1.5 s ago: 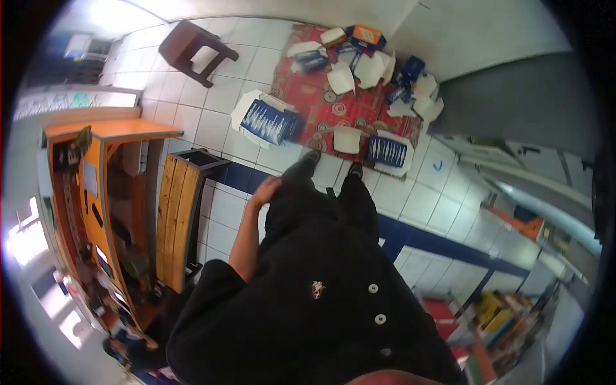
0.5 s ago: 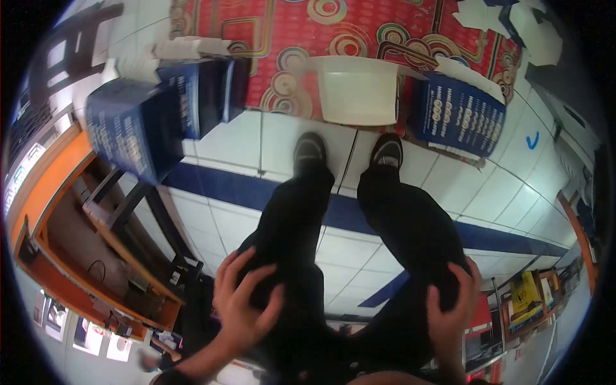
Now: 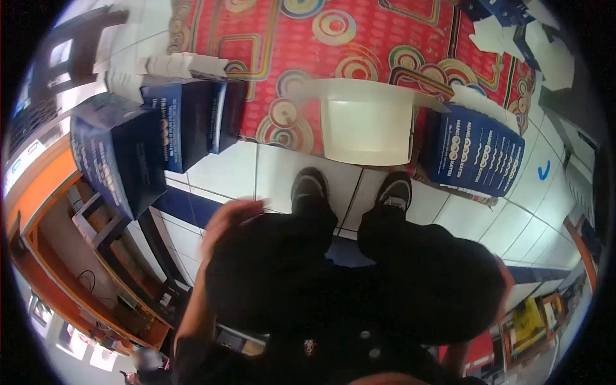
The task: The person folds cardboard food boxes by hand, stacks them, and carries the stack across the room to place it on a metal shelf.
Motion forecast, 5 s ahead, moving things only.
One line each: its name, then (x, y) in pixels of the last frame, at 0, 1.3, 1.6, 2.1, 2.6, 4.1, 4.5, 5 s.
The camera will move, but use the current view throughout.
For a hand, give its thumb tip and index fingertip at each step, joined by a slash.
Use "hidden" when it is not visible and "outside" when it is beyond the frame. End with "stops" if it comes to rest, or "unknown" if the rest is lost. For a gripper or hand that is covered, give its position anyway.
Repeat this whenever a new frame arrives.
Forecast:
stack of nested blue food boxes: (367, 125) (374, 134) (360, 146) (356, 147) (353, 124) (382, 136) (376, 135) (374, 134)
left hand: (236, 225)/(255, 201) (331, 133)/(319, 112) (332, 142)/(319, 117) (337, 146)/(320, 112) (328, 142)/(311, 110) (311, 133)/(307, 124) stops
right hand: (481, 283)/(493, 260) (285, 330)/(278, 311) (329, 303)/(316, 278) (397, 143)/(409, 129) (389, 149)/(396, 123) (501, 205)/(515, 201) (497, 207)/(511, 201) (491, 205)/(505, 197)

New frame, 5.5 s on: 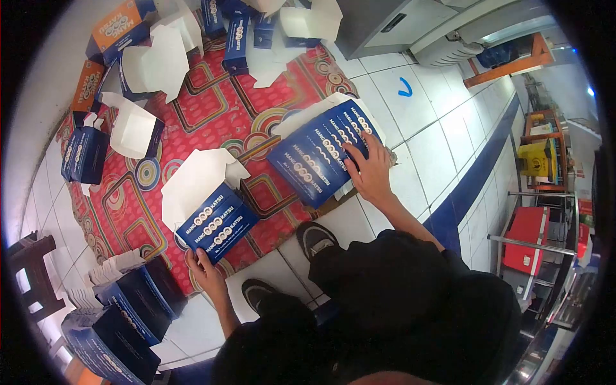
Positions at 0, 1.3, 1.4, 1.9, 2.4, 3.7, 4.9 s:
stack of nested blue food boxes: (214, 214) (214, 214) (214, 214) (214, 214) (215, 218) (237, 218) (228, 243)
blue cardboard food box with white interior: (298, 173) (298, 173) (298, 173) (298, 173) (297, 174) (209, 129) (267, 185)
left hand: (198, 252)/(193, 246) (199, 252)/(193, 247) (199, 252)/(193, 247) (198, 251)/(191, 246) (202, 252)/(193, 245) (244, 267)/(226, 256) (225, 251)/(203, 240)
right hand: (349, 161)/(349, 145) (332, 175)/(329, 162) (330, 177)/(327, 164) (325, 182)/(319, 170) (294, 195)/(285, 181) (214, 112)/(186, 87) (250, 163)/(240, 154)

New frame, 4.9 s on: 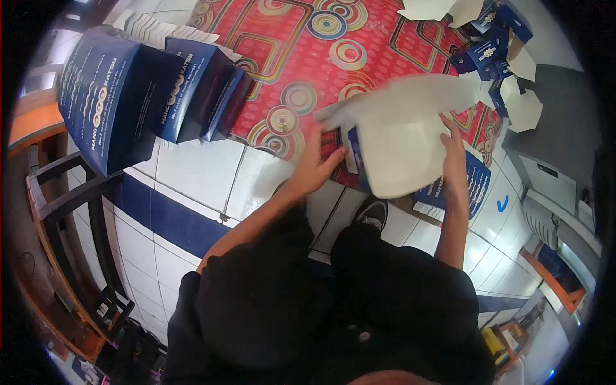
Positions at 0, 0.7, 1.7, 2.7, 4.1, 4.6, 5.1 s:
stack of nested blue food boxes: (351, 149) (372, 152) (373, 150) (369, 115) (335, 117) (341, 118) (336, 107)
blue cardboard food box with white interior: (402, 149) (375, 135) (374, 140) (372, 86) (332, 114) (339, 114) hidden
blue cardboard food box with white interior: hidden hidden hidden hidden (413, 24) (413, 28) (393, 115)
left hand: (342, 151)/(332, 122) (336, 142)/(328, 117) (338, 141)/(327, 113) (338, 67)/(334, 71) (285, 119)/(292, 92) (297, 119)/(296, 93) (327, 117)/(328, 90)
right hand: (445, 134)/(438, 119) (421, 127)/(422, 113) (413, 120)/(410, 120) (448, 44)/(446, 48) (471, 40)/(479, 37) (440, 53)/(444, 47) (456, 116)/(452, 99)

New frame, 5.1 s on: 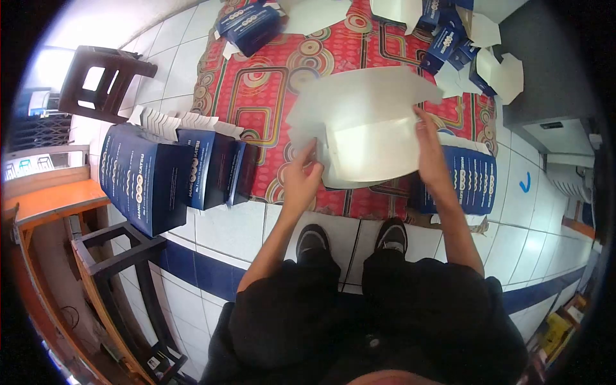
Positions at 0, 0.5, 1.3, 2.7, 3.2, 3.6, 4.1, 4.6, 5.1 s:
stack of nested blue food boxes: (322, 154) (356, 166) (360, 166) (314, 152) (324, 152) (324, 141) (348, 167) (354, 160) (356, 155)
blue cardboard food box with white interior: (372, 144) (356, 160) (361, 162) (314, 149) (324, 149) (323, 138) hidden hidden hidden
blue cardboard food box with white interior: (441, 48) (441, 48) (441, 48) (384, 106) (436, 73) (420, 126) (352, 155) (354, 155) (356, 151)
left hand: (317, 165)/(312, 142) (319, 168)/(313, 150) (320, 169)/(313, 151) (279, 168)/(270, 150) (289, 163)/(279, 148) (300, 159)/(286, 147) (312, 165)/(305, 148) (309, 164)/(306, 149) (314, 165)/(310, 149)
right hand: (420, 123)/(415, 108) (391, 140)/(394, 126) (392, 137)/(392, 134) (404, 110)/(412, 102) (468, 87)/(469, 76) (472, 111)/(457, 95) (391, 126)/(390, 113) (389, 132)/(391, 118) (391, 125)/(394, 129)

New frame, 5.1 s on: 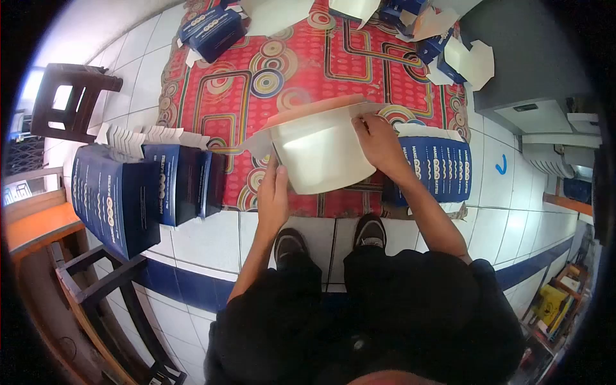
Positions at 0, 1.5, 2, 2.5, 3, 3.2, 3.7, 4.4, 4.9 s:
stack of nested blue food boxes: (322, 154) (342, 154) (342, 153) (323, 169) (348, 163) (343, 160) (339, 151) (348, 158) (345, 150)
blue cardboard food box with white interior: (322, 150) (342, 140) (344, 147) hidden hidden hidden hidden hidden hidden
blue cardboard food box with white interior: (406, 12) (430, 8) (455, 103) (365, 174) (348, 171) (335, 170) (340, 155) (361, 155) (362, 130)
left hand: (281, 168)/(276, 152) (309, 175)/(292, 152) (309, 171)/(293, 151) (309, 173)/(298, 150) (307, 171)/(298, 148) (303, 170)/(292, 148) (298, 167)/(288, 147) (306, 171)/(293, 147) (309, 167)/(292, 144)
right hand: (356, 120)/(360, 124) (450, 2)/(454, 5) (459, 99)/(449, 103) (324, 156)/(327, 157) (403, 131)/(401, 116) (395, 126)/(388, 112) (383, 121)/(380, 113) (379, 120)/(382, 124) (450, 84)/(448, 83)

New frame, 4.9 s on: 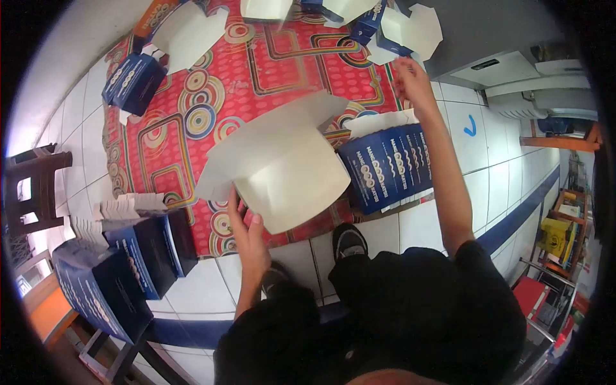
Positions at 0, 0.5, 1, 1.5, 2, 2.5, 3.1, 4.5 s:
stack of nested blue food boxes: (291, 181) (292, 177) (290, 177) (286, 194) (294, 189) (294, 189) (292, 179) (291, 184)
blue cardboard food box with white interior: (406, 31) (407, 34) (477, 62) (296, 187) (290, 192) (290, 192) (288, 177) hidden
blue cardboard food box with white interior: (366, 29) (366, 29) (366, 29) (366, 29) (366, 29) (366, 29) (366, 29) (302, 160)
left hand: (257, 214)/(235, 191) (255, 202)/(230, 183) (255, 209)/(235, 179) (255, 216)/(235, 185) (253, 214)/(235, 185) (254, 214)/(235, 186) (254, 206)/(232, 180) (246, 204)/(234, 180)
right hand: (393, 66)/(391, 63) (400, 53)/(408, 54) (490, 88)/(507, 84) (346, 141)/(346, 114) (333, 143)/(328, 131) (324, 145)/(327, 130) (383, 84)/(377, 92) (340, 196)/(338, 150)

